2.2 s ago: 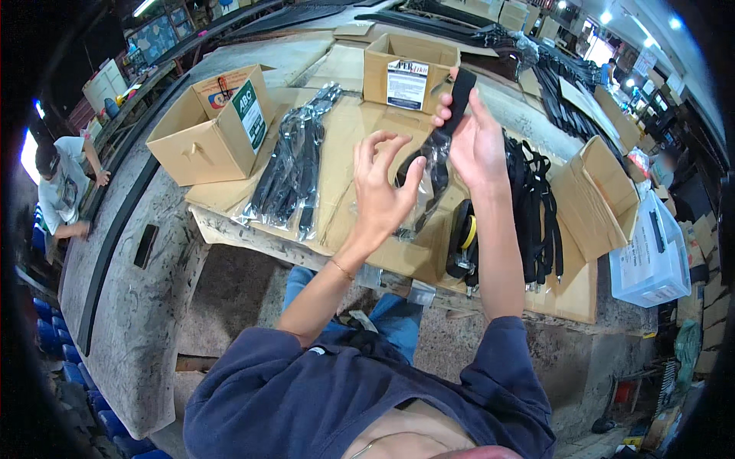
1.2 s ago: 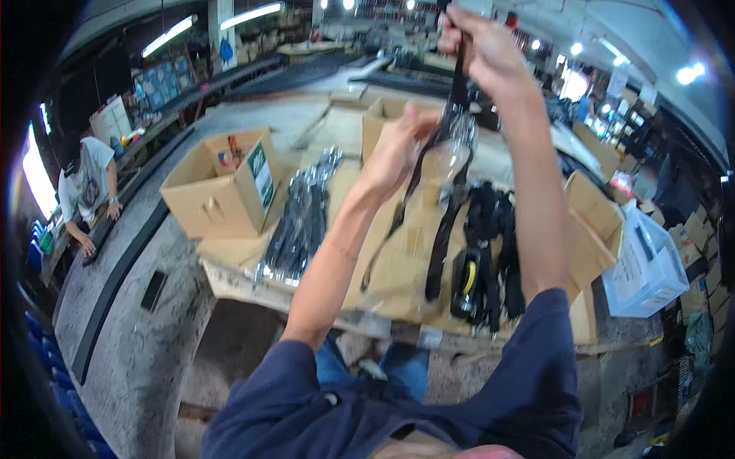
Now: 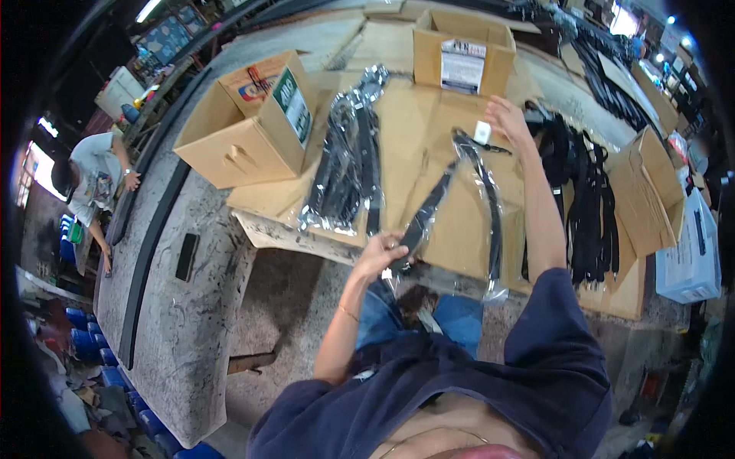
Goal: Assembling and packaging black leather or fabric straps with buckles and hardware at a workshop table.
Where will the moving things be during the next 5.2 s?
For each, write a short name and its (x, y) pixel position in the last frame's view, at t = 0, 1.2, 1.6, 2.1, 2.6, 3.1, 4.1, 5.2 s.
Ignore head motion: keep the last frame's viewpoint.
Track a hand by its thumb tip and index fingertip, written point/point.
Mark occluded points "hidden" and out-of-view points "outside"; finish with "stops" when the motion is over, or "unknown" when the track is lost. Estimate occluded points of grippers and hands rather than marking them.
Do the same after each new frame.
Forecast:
black Y-shaped suspenders in clear plastic sleeves: (463, 149) (447, 130) (450, 152) (450, 148) (443, 142) (455, 156) (462, 174) (459, 173)
left hand: (410, 249)/(408, 236) (407, 242)/(397, 233) (453, 140)/(448, 131) (457, 152)/(449, 131) (496, 220)/(496, 194) (501, 273)/(507, 251) (482, 299)/(484, 294) (478, 275)/(478, 264)
right hand: (494, 105)/(494, 102) (465, 126)/(466, 120) (454, 158)/(459, 144) (487, 286)/(497, 266) (504, 304)/(512, 296) (502, 324)/(503, 311) (499, 304)/(500, 291) (493, 262)/(494, 258)

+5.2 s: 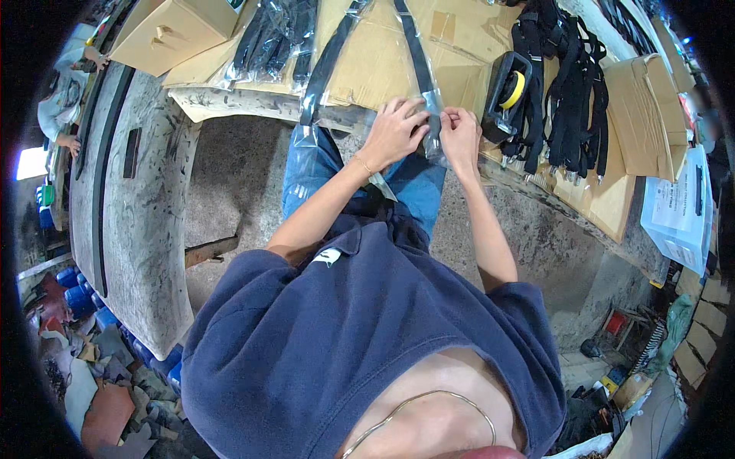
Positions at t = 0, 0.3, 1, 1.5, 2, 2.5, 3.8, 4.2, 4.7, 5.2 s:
black Y-shaped suspenders in clear plastic sleeves: (402, 14) (403, 15) (399, 8) (401, 7) (401, 6) (401, 5) outside outside outside outside
left hand: (425, 128)/(425, 115) (431, 133)/(431, 115) (435, 135)/(431, 116) stops
right hand: (446, 116)/(449, 113) (449, 122)/(454, 115) (511, 119)/(507, 124) (512, 122)/(508, 121) (508, 138)/(519, 128) (503, 151)/(509, 127) (438, 92)/(437, 96) (436, 93)/(437, 96) (436, 94)/(438, 92) (440, 91)/(451, 83)

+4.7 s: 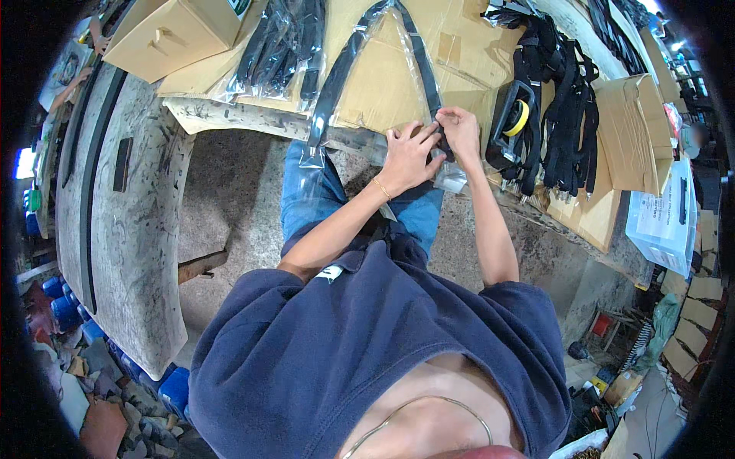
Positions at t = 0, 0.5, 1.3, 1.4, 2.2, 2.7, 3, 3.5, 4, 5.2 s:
black Y-shaped suspenders in clear plastic sleeves: (379, 9) (386, 8) (389, 5) (389, 4) (379, 5) (368, 8) (363, 10) (366, 8) stops
left hand: (442, 159)/(437, 138) (442, 159)/(438, 138) (438, 163)/(434, 137) (438, 164)/(434, 137) (310, 169)/(311, 166) (303, 203)/(296, 172) (291, 213)/(306, 194) (311, 134)/(310, 136) (326, 172)/(327, 163) (329, 167)/(329, 157)
right hand: (439, 117)/(441, 115) (443, 113)/(452, 105) (437, 115)/(451, 108) (437, 114)/(450, 109) (324, 155)/(330, 162) (322, 151)/(321, 153) (336, 155)/(336, 154) (329, 141)/(331, 137) (338, 148)/(343, 141) (337, 155)/(340, 155)

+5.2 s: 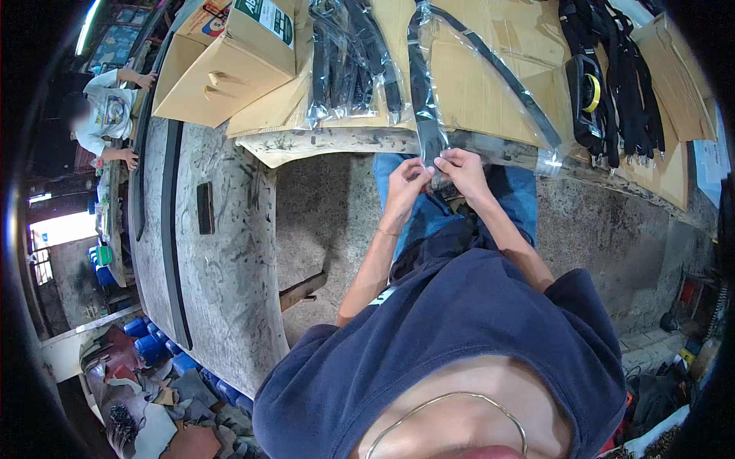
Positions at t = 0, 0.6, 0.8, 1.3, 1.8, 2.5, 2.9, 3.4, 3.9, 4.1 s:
left hand: (431, 174)/(427, 165) (428, 195)/(423, 182) (429, 196)/(425, 184) (429, 194)/(429, 184) (424, 187)/(424, 183) (427, 142)/(428, 147) (430, 153)/(427, 160) (423, 149)/(425, 156) (414, 149)/(416, 151) (415, 149)/(417, 150)
right hand: (435, 161)/(437, 161) (444, 195)/(444, 174) (442, 200)/(437, 182) (446, 193)/(441, 186) (440, 187)/(439, 184) (442, 180)/(440, 176) (440, 136)/(441, 145) (431, 140)/(435, 148) (562, 121)/(566, 119) (594, 129)/(592, 132)

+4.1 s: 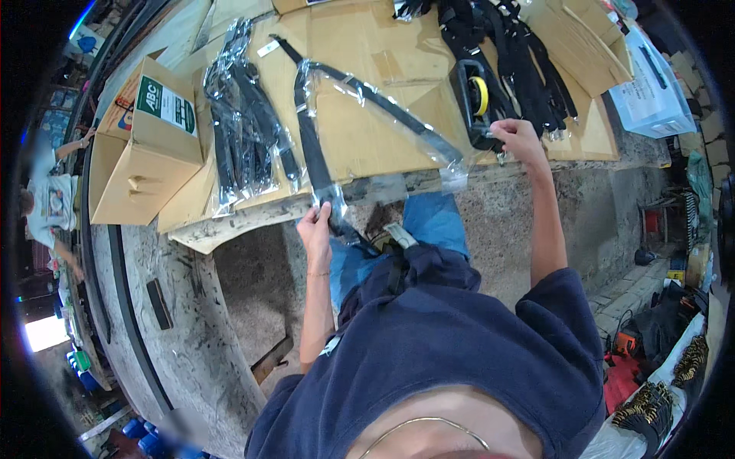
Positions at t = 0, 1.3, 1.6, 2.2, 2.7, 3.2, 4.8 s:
black Y-shaped suspenders in clear plastic sleeves: (305, 69) (305, 69) (305, 72) (294, 83) (295, 83) stops
left hand: (326, 206)/(328, 206) (326, 206)/(328, 206) (333, 202)/(336, 204) (336, 198)/(339, 210) (339, 198)/(341, 212) (338, 198)/(340, 214) (337, 216)/(340, 214)
right hand: (493, 127)/(492, 130) (492, 146)/(490, 128) (488, 159)/(490, 136) (329, 178)/(333, 180) (330, 182)/(333, 181) (333, 186)/(331, 174) (332, 194)/(340, 199)

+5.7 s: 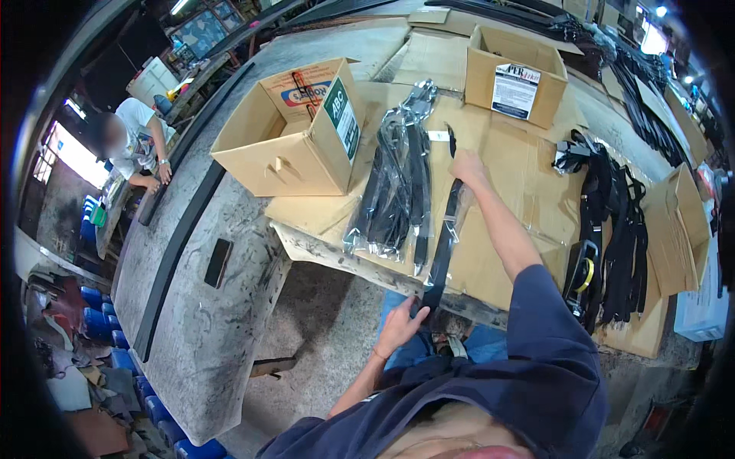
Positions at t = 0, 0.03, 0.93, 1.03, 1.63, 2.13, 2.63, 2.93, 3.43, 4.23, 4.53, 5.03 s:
black Y-shaped suspenders in clear plastic sleeves: (455, 195) (455, 193) (566, 189) (578, 201) (560, 226) (584, 154) (592, 187) (586, 206) (575, 251) (603, 163) (623, 132) (622, 132)
left hand: (428, 308)/(416, 301) (426, 306)/(414, 298) (578, 159)/(599, 152) (580, 181)/(615, 179) (619, 116)/(616, 119) (630, 3)/(633, 13) (672, 59)/(668, 73) (637, 60)/(640, 80) (639, 140)/(635, 150) unknown
right hand: (455, 163)/(459, 160) (457, 158)/(462, 155) (552, 132)/(531, 122) (563, 141)/(545, 131) (560, 180)/(535, 179) (589, 142)/(582, 118) (629, 100)/(631, 69) (668, 130)/(647, 124) (618, 169)/(608, 187) (594, 177)/(584, 158) (617, 138)/(608, 117) (609, 139)/(602, 119)

